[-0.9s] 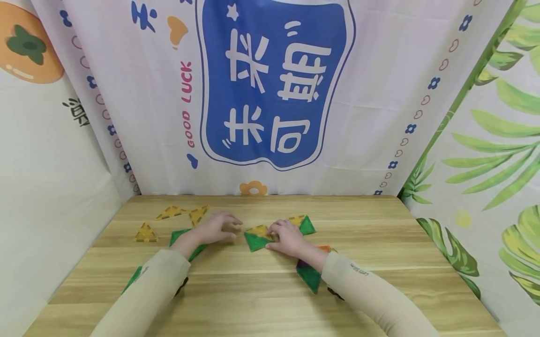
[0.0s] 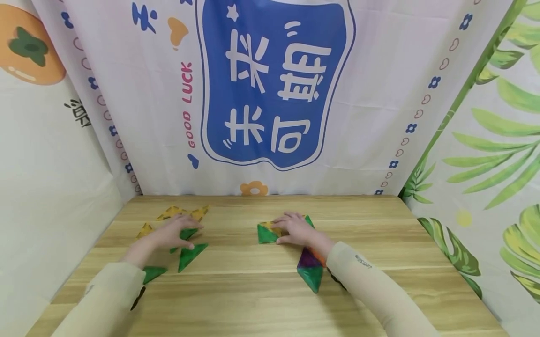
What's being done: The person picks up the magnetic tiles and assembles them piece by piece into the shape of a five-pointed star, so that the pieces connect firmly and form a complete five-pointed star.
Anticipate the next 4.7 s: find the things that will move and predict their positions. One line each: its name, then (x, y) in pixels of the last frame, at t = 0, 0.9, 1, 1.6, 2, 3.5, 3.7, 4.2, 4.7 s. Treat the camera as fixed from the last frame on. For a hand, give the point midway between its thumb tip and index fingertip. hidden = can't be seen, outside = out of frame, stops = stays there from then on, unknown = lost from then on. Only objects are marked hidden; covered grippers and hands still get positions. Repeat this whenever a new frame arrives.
green triangle tile: (265, 235) (272, 230) (272, 231) (272, 231) (272, 231) hidden (271, 232) (273, 231) (273, 227)
yellow triangle tile: (270, 226) (279, 223) (279, 223) (280, 224) (280, 224) hidden (281, 224) stops
green and yellow tile square: (308, 220) hidden hidden (294, 226) (296, 225) (309, 226) (308, 221) (310, 213) (314, 213)
green triangle tile: (189, 255) (203, 253) (205, 252) (213, 251) (219, 249) stops
left hand: (192, 236) (196, 245) (198, 245) (212, 240) (250, 232) unknown
right hand: (266, 234) (272, 230) (273, 231) (277, 229) (283, 226) (296, 227) (296, 221) (296, 212) (282, 219)

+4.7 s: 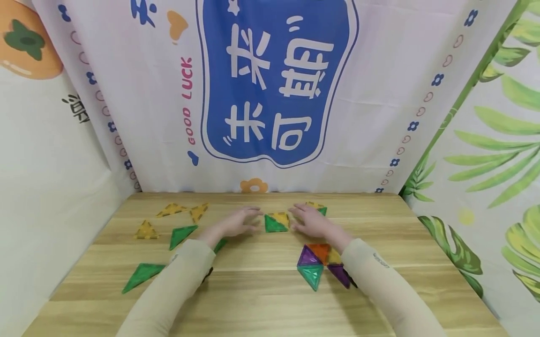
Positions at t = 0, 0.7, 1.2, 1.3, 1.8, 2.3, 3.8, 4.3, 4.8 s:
green triangle tile: (221, 244) (211, 250) (216, 250) (221, 250) (246, 253) (248, 253) (261, 256) (263, 257) (268, 256)
green triangle tile: (181, 234) (181, 234) (181, 234) (181, 234) (181, 234) (181, 234) (186, 240) (189, 239) (201, 244)
left hand: (253, 221) (213, 236) (213, 249) (217, 250) (242, 252) (218, 242) (184, 245) (184, 237) (197, 243)
right hand: (283, 217) (278, 229) (278, 228) (278, 228) (279, 228) (271, 227) (258, 259) stops

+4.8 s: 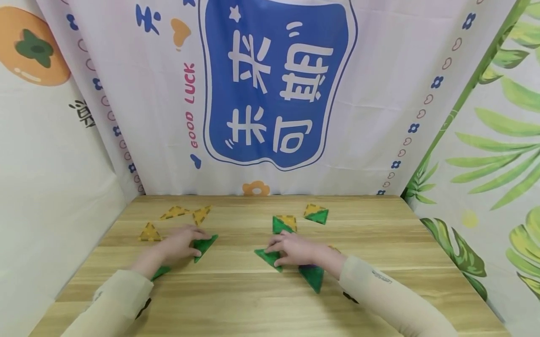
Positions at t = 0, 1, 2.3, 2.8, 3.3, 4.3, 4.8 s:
green triangle tile: (203, 245) (238, 255) (251, 256) (248, 259) (250, 262) stops
yellow triangle tile: (201, 214) (201, 214) (201, 214) (201, 214) (202, 216) (220, 220) (236, 221)
left hand: (199, 244) (233, 253) (245, 252) (216, 226) (198, 221) (216, 227) (231, 231)
right hand: (262, 258) (258, 256) (254, 255) (248, 259) (251, 262) (253, 263) unknown

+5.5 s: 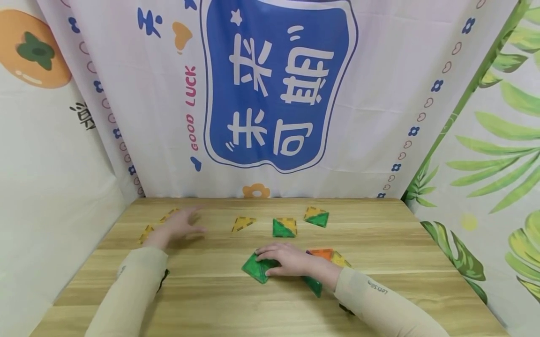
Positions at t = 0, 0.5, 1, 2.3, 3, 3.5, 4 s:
yellow triangle tile: (170, 214) (178, 215) (195, 218) (208, 222) (208, 223) (215, 225) (228, 225)
left hand: (198, 217) (178, 223) (190, 228) (201, 231) (198, 222) (207, 225) (221, 227)
right hand: (253, 266) (253, 266) (247, 252) (243, 236) (245, 230) stops

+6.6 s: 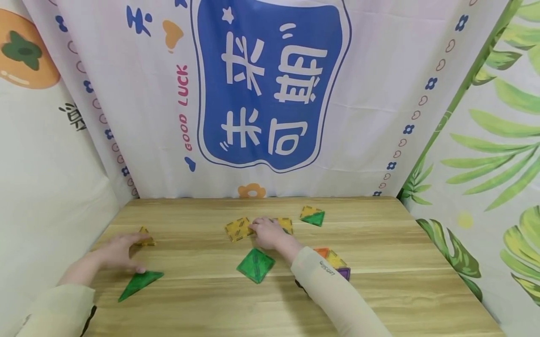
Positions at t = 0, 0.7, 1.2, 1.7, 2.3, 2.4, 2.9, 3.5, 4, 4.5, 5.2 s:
green triangle tile: (139, 282) (139, 282) (139, 282) (139, 282) (139, 282) (139, 282) (139, 282) (137, 282) (143, 278) (159, 270) (167, 265)
yellow triangle tile: (145, 237) (156, 234) (178, 235) (192, 241) (204, 248) (206, 249) (208, 251) (207, 252) (212, 253) (215, 254) (218, 253)
left hand: (143, 253) (152, 251) (172, 249) (185, 251) (194, 257) (196, 258) (192, 254) (158, 256) (161, 251) (171, 252) (170, 255)

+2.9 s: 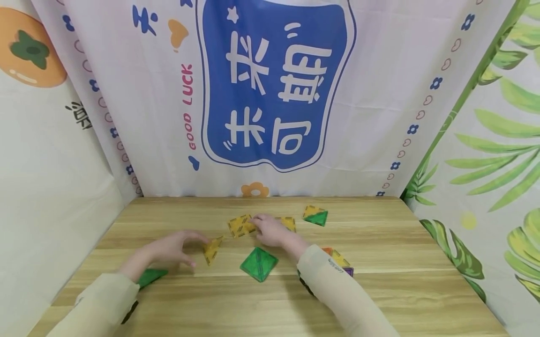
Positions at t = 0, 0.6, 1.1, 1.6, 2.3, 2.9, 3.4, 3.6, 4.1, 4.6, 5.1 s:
green triangle tile: (149, 277) (143, 279) (149, 275) (164, 267) (172, 262) (178, 253) (181, 251) (184, 250) (194, 247) (199, 242) (199, 240)
yellow triangle tile: (212, 249) (210, 251) (215, 251) (218, 253) (221, 252) (223, 251) (222, 251) (221, 252) (216, 250) (210, 249) (207, 245)
left hand: (196, 252) (162, 254) (165, 249) (175, 250) (174, 253) (177, 246) (176, 247) (178, 246) (186, 244) (191, 241) (192, 237)
right hand: (244, 226) (216, 247) (219, 252) (223, 254) (224, 249) (217, 254) (220, 252) (219, 252) (218, 254) (211, 256) (213, 255)

